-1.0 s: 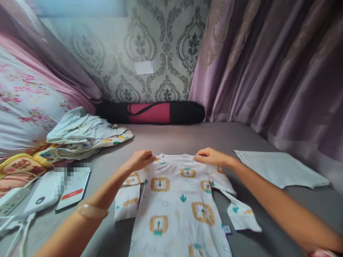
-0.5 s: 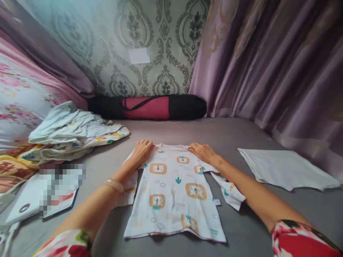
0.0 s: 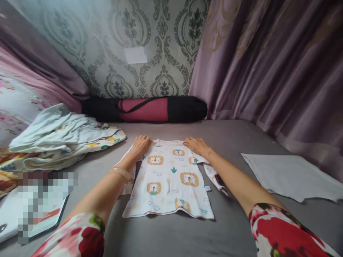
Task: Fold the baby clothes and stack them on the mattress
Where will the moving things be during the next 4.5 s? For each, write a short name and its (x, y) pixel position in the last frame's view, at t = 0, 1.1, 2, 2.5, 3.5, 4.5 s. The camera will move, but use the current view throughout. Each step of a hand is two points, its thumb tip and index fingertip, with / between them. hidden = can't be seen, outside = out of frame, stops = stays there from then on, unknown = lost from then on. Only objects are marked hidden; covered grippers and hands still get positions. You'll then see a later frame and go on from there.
white lion-print baby shirt: (170, 176) (170, 173) (167, 171) (166, 168) (167, 168) (169, 168)
left hand: (151, 141)/(149, 143) (162, 140)/(161, 138) (193, 150)/(195, 149) (196, 154)/(195, 147) (197, 154)/(195, 147) (118, 155)/(120, 155)
right hand: (185, 144)/(186, 143) (201, 144)/(203, 149) (233, 152)/(234, 148) (240, 153)/(237, 149) (216, 153)/(220, 148) (144, 148)/(144, 145)

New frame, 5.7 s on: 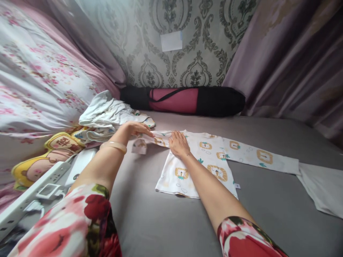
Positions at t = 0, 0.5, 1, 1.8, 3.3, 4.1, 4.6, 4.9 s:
left hand: (153, 137)/(152, 135) (133, 145)/(134, 141) (138, 138)/(133, 139) (130, 134)/(128, 133) (154, 154)/(151, 159) (164, 176)/(162, 167) (168, 177)/(166, 171) (245, 217)/(240, 207)

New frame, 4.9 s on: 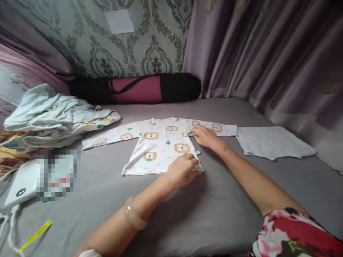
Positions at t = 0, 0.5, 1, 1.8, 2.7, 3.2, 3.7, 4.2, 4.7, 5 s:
left hand: (200, 172)/(198, 167) (202, 168)/(200, 171) (215, 184)/(213, 168) (219, 199)/(218, 172) (131, 139)/(132, 142) (135, 136)/(137, 141) unknown
right hand: (195, 134)/(191, 133) (196, 131)/(194, 132) (176, 138)/(173, 132) (178, 133)/(181, 125) (124, 173)/(127, 171) (143, 142)/(143, 145) (144, 145)/(143, 148) (135, 173)/(131, 177) (142, 140)/(143, 132) (141, 143)/(143, 133)

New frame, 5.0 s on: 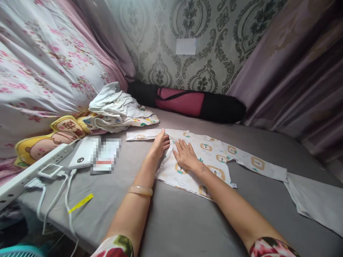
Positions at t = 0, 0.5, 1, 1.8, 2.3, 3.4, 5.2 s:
white lion-print baby shirt: (195, 162) (196, 165) (197, 164) (199, 165) (204, 168) (187, 162) (197, 165)
left hand: (164, 129)/(167, 132) (162, 128)/(164, 132) (192, 157)/(191, 150) (168, 179)/(174, 166) (216, 183)/(219, 178) (220, 155)/(222, 156) (187, 128)/(189, 134)
right hand: (174, 152)/(176, 143) (153, 186)/(153, 169) (206, 162)/(206, 153) (233, 221)/(221, 196) (249, 209)/(241, 212) (280, 172)/(276, 168) (211, 125)/(207, 128)

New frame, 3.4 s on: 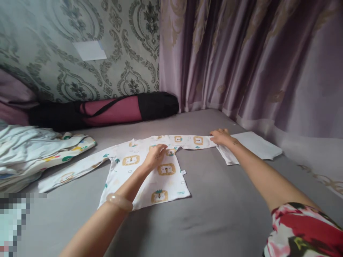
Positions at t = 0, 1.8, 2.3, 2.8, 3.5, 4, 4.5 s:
left hand: (165, 149)/(168, 148) (127, 137)/(134, 142) (133, 145)/(130, 139) (131, 149)/(130, 142) (136, 146)/(135, 142) (137, 147)/(136, 143) (128, 143)/(129, 137)
right hand: (212, 139)/(211, 137) (144, 125)/(143, 129) (170, 128)/(166, 128) (155, 141)/(162, 134) (153, 141)/(161, 133) (144, 141)/(149, 133) (138, 145)/(141, 137)

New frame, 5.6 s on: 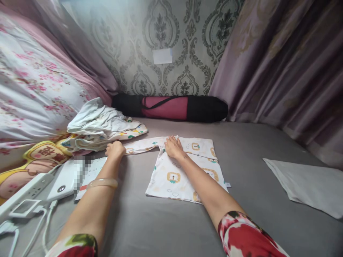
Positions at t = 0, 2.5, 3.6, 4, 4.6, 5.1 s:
left hand: (123, 148)/(119, 145) (164, 151)/(166, 144) (160, 148)/(161, 146) (177, 146)/(177, 141) (177, 145)/(172, 138) (180, 145)/(177, 138)
right hand: (166, 143)/(166, 139) (195, 138)/(194, 136) (212, 146)/(210, 142) (187, 150)/(186, 142) (193, 150)/(191, 142) (194, 148)/(192, 140)

